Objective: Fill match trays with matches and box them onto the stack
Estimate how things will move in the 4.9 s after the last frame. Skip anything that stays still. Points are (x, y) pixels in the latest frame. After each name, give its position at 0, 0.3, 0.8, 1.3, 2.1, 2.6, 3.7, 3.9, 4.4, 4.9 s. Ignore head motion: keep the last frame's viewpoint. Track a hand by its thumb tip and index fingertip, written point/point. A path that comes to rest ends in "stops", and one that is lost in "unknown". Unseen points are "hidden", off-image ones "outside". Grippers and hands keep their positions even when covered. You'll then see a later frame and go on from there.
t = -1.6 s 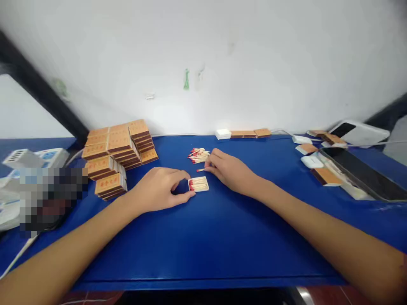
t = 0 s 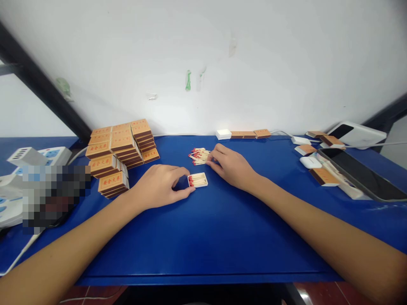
red-tipped match: hidden (200, 163) (202, 167) (202, 166) (197, 175) hidden hidden hidden hidden hidden
red-tipped match: hidden hidden hidden hidden hidden hidden (198, 165) (201, 165) (198, 174) (197, 176)
right hand: (209, 161)/(209, 163) (207, 163)/(208, 165) (209, 166)/(209, 168) (211, 164)/(211, 167) (204, 174)/(206, 176) (209, 167)/(205, 167) (202, 165)/(205, 167) (206, 164)/(210, 166) (204, 171)/(206, 173) (203, 177)/(206, 181)

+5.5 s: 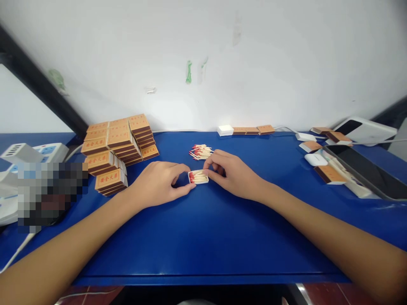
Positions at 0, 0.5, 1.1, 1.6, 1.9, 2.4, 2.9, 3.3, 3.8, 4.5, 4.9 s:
white matchbox tray: (198, 177) (200, 179) (201, 180) (199, 177) (199, 178) (199, 178) (200, 180) (203, 183) (202, 182) (201, 180) (199, 179)
red-tipped match: hidden hidden (204, 159) (208, 162) (213, 164) (200, 174) hidden hidden hidden hidden hidden
red-tipped match: hidden hidden hidden hidden hidden hidden hidden hidden (212, 162) (214, 162) (201, 172)
left hand: (192, 184)/(190, 176) (193, 187)/(193, 177) (195, 188)/(194, 177) (193, 185)/(190, 176) (194, 185)/(191, 177) (194, 186)/(191, 178) (194, 188)/(192, 178) (196, 192)/(195, 181) (194, 190)/(194, 178) (194, 189)/(193, 177) (193, 186)/(191, 176)
right hand: (206, 171)/(207, 173) (207, 169)/(208, 172) (209, 159)/(211, 161) (214, 157)/(216, 159) (217, 153)/(219, 156) (207, 171)/(206, 173) (207, 174)/(207, 177) (204, 161)/(206, 161) (219, 159)/(219, 161) (223, 159)/(224, 164) (211, 170)/(213, 175)

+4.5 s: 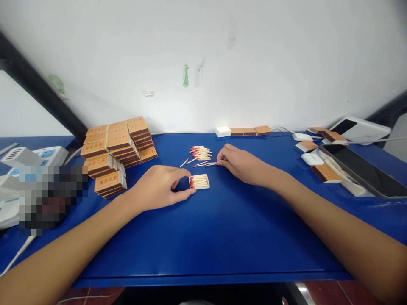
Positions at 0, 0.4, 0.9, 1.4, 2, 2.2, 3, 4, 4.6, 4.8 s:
red-tipped match: (212, 164) (199, 173) (198, 176) hidden hidden hidden hidden hidden hidden hidden
right hand: (221, 160)/(222, 165) (208, 171)/(211, 176) (206, 174)/(204, 177) (203, 180)/(197, 182) (203, 181)/(201, 183) (202, 180)/(207, 181) (201, 181)/(202, 183) (201, 182)/(200, 183) stops

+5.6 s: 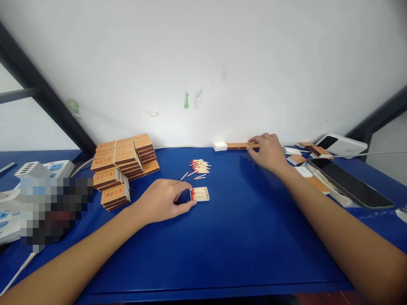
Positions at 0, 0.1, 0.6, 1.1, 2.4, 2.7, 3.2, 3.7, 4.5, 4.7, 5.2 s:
white matchbox tray: (200, 194) (199, 194) (199, 185) (195, 178) (193, 173) (194, 173) (192, 175) (184, 175) hidden hidden hidden
orange matchbox sleeve: (253, 145) (255, 144) (255, 145) (256, 143) (210, 167) (212, 167) (207, 170) (197, 174) (194, 179) (193, 182) (191, 175)
left hand: (193, 201)/(192, 190) (193, 201)/(192, 190) (192, 194)/(190, 184) (190, 187)/(187, 179) (190, 184)/(187, 172) (191, 184)/(188, 172) (193, 185)/(188, 171) (193, 186)/(184, 171) (198, 195)/(185, 175) (197, 195)/(188, 176) (187, 183)/(182, 169)
right hand: (249, 146)/(250, 143) (255, 144)/(256, 142) (255, 145)/(260, 150) (256, 143)/(261, 148) (212, 162)/(215, 169) (213, 160)/(213, 168) (211, 163)/(212, 168) (201, 185)/(193, 164) (196, 197)/(194, 163) (195, 200)/(194, 164) (203, 183)/(198, 162)

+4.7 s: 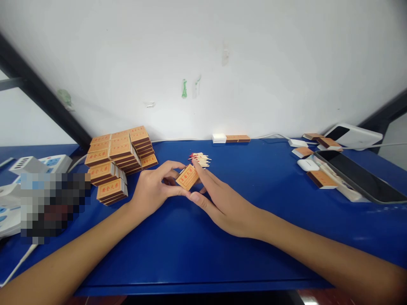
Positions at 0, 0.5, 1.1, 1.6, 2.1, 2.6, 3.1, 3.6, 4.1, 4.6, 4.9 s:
orange matchbox sleeve: (188, 177) (187, 169) (153, 158) (153, 156) (152, 154) (146, 158) stops
white matchbox tray: (219, 136) (219, 136) (219, 136) (219, 136) (219, 136) (218, 136) (201, 161) (194, 187) (194, 186) (195, 192) (196, 193)
red-tipped match: hidden hidden hidden hidden hidden (198, 172) (198, 172) (198, 171) (196, 179) (195, 196) (196, 196)
left hand: (194, 190)/(184, 171) (184, 177)/(179, 163) (152, 158)/(150, 157) (159, 160)/(163, 161) (155, 160)/(162, 159) (181, 174)/(183, 177) (187, 181)/(183, 168) (191, 198)/(186, 185) (187, 195)/(186, 186) (188, 202)/(184, 193) (180, 174)/(176, 173)
right hand: (191, 195)/(190, 158) (200, 178)/(195, 155) (204, 172)/(198, 162) (203, 173)/(198, 166) (207, 166)/(205, 166) (227, 139)/(225, 138) (210, 156)/(211, 159) (203, 172)/(204, 170) (204, 175)/(206, 179) (196, 168)/(193, 168) (196, 170)/(197, 173)

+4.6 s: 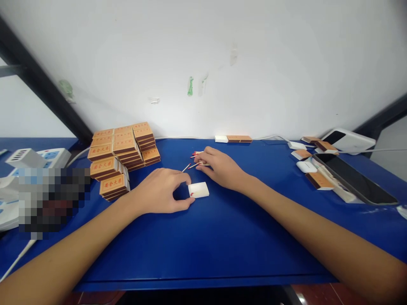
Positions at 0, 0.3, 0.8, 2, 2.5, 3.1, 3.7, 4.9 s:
red-tipped match: (194, 165) (194, 170) (197, 168) (202, 185) hidden hidden hidden hidden
red-tipped match: hidden hidden hidden hidden hidden (205, 166) (207, 169) (199, 186)
left hand: (192, 199)/(188, 191) (184, 171)/(179, 170) (184, 174)/(186, 172) (192, 196)/(191, 188) (193, 197)/(192, 189) (193, 194)/(192, 186) stops
right hand: (199, 165)/(197, 166) (200, 168)/(200, 171) (202, 168)/(206, 172) (208, 183)/(209, 186) (211, 170)/(212, 171) (211, 166)/(211, 166) (213, 166)/(214, 169) (210, 172)/(208, 174)

